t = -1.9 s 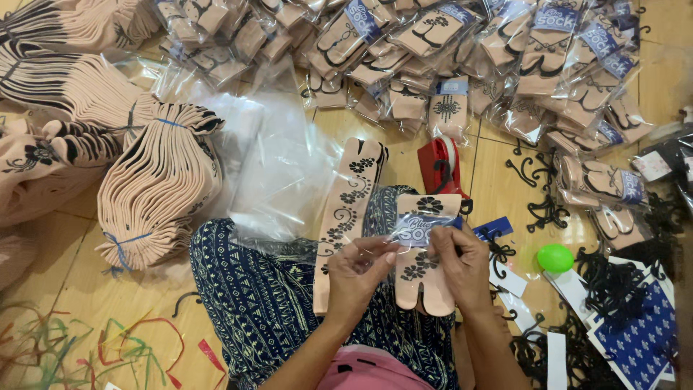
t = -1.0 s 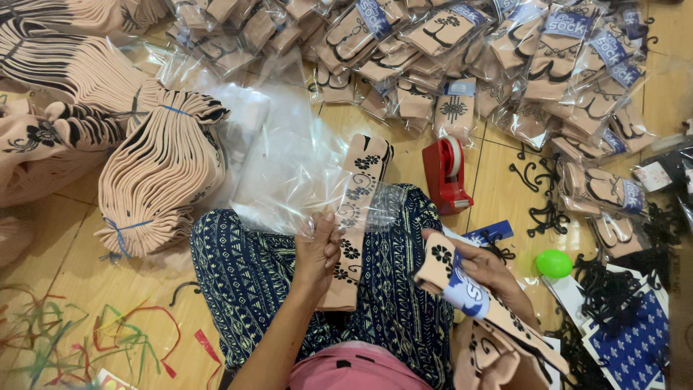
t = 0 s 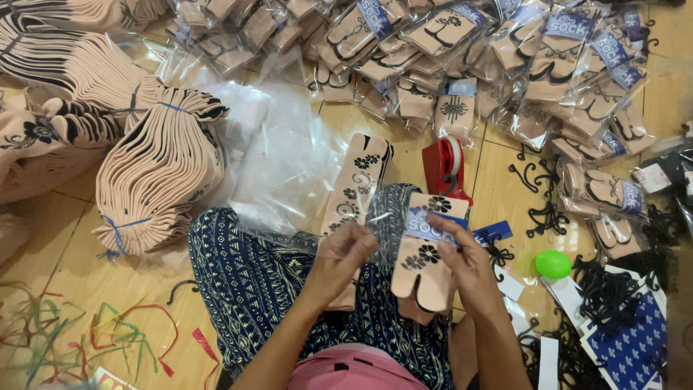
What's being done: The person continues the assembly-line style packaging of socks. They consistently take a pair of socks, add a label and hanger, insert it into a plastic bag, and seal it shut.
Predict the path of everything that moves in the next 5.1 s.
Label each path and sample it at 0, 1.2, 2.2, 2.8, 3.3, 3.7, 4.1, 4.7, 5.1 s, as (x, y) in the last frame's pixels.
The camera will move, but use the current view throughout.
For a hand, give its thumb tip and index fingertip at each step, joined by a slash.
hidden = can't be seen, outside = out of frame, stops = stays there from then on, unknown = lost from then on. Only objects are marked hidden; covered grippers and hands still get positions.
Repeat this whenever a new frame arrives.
folded beige floral socks with blue label: (430, 255) (449, 306) (460, 281) (450, 290) (437, 294) (411, 257) (414, 257) (401, 236) (366, 197)
clear plastic bag: (352, 211) (330, 229) (327, 219) (340, 212) (366, 231) (379, 195) (378, 187) (373, 200) (366, 194)
left hand: (365, 233)/(364, 246) (328, 223)/(327, 236) (352, 218)/(375, 210) (346, 208)/(375, 216) (380, 234)/(404, 233) (401, 232)/(351, 185) (403, 236)/(398, 199) (404, 253)/(392, 248) (421, 254)/(411, 243)
right hand: (440, 243)/(431, 229) (453, 272)/(454, 224) (455, 249)/(445, 211) (449, 261)/(453, 208) (429, 274)/(428, 225) (415, 255)/(421, 258) (432, 286)/(441, 273) (426, 274)/(435, 265) (451, 266)/(449, 232)

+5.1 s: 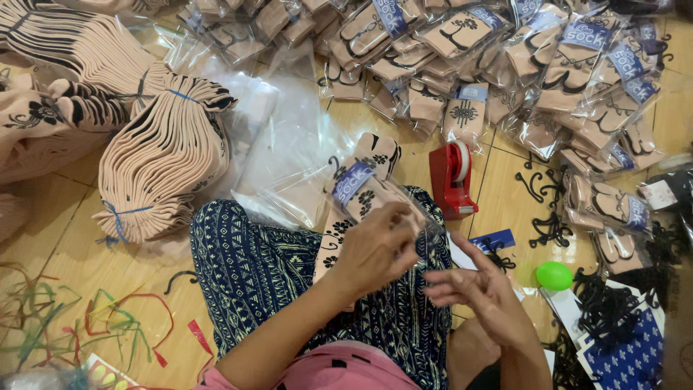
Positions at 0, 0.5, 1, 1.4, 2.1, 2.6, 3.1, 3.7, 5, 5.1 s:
folded beige floral socks with blue label: (374, 200) (446, 305) (435, 308) (421, 275) (405, 271) (408, 288) (400, 304) (484, 232) (440, 231) (437, 235)
clear plastic bag: (374, 197) (445, 296) (433, 301) (420, 270) (411, 266) (413, 286) (405, 300) (484, 235) (441, 236) (438, 240)
left hand: (427, 260)/(417, 249) (446, 270)/(450, 257) (428, 262)/(418, 249) (378, 216)/(378, 213) (419, 279)/(392, 259) (414, 301)/(391, 269) (424, 304)/(392, 291) (463, 221)/(475, 205) (420, 238)/(411, 248) (417, 236)/(410, 245)
right hand: (455, 274)/(454, 239) (439, 235)/(434, 238) (429, 240)/(429, 255) (459, 241)/(448, 233) (573, 240)/(532, 223) (468, 291)/(451, 265) (443, 262)/(448, 268) (526, 214)/(523, 196) (426, 250)/(442, 245) (433, 244)/(461, 238)

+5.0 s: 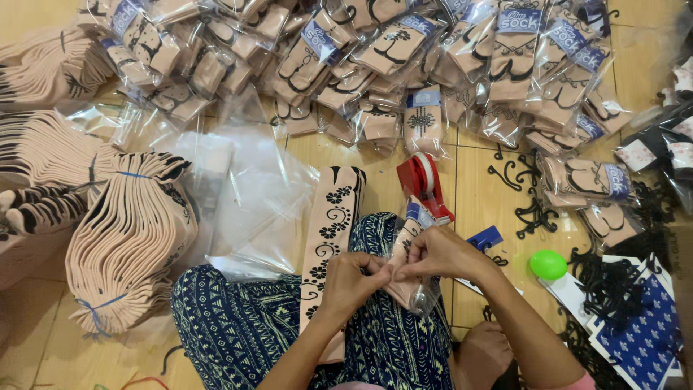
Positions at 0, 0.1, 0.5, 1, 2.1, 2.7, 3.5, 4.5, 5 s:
folded beige floral socks with blue label: (412, 258) (408, 263) (426, 222) hidden hidden hidden hidden hidden hidden
clear plastic bag: (413, 262) (411, 267) (426, 222) hidden hidden hidden hidden hidden hidden
beige floral sock pair: (327, 247) (327, 247) (327, 247) (324, 253) (327, 299) (325, 318) (367, 324) (393, 347) (391, 335)
small black plastic hanger: (502, 175) (502, 175) (502, 175) (502, 175) (478, 200) (303, 263) (384, 317) hidden hidden
blue and white paper label band: hidden hidden hidden hidden hidden hidden hidden (444, 230) (419, 302)
left hand: (391, 270)/(384, 283) (387, 269)/(382, 280) (377, 253)/(384, 231) (326, 247)/(328, 229) (326, 264)/(332, 264) (336, 279)/(329, 296) (353, 324)/(335, 274) (384, 305)/(374, 282) (351, 296)/(356, 278)
right hand: (402, 278)/(418, 270) (408, 271)/(435, 259) (456, 243)/(432, 202) (340, 178)/(337, 169) (470, 212)/(490, 190) (326, 259)/(312, 261) (414, 268)/(413, 261) (467, 238)/(466, 238) (430, 293)/(424, 282)

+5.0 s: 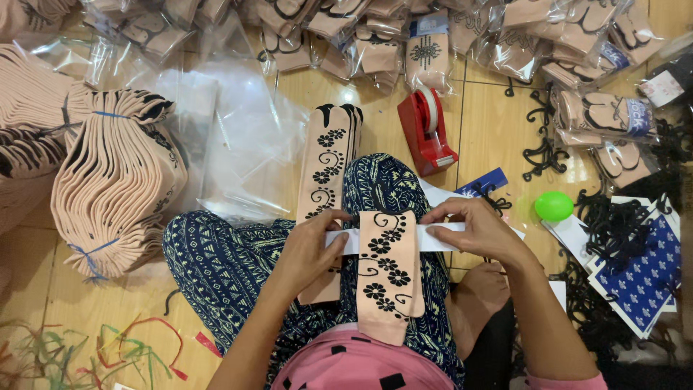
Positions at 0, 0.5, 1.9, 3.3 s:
beige floral sock pair: (388, 271) (390, 274) (411, 276) (410, 225)
blue and white paper label band: (417, 238) (393, 242) (401, 235) (404, 228)
left hand: (346, 233)/(350, 215) (388, 222)/(378, 221) (393, 222)/(394, 221) (187, 157)/(186, 170)
right hand: (429, 231)/(423, 220) (411, 236)/(409, 233) (406, 224)/(398, 204) (381, 242)/(413, 203)

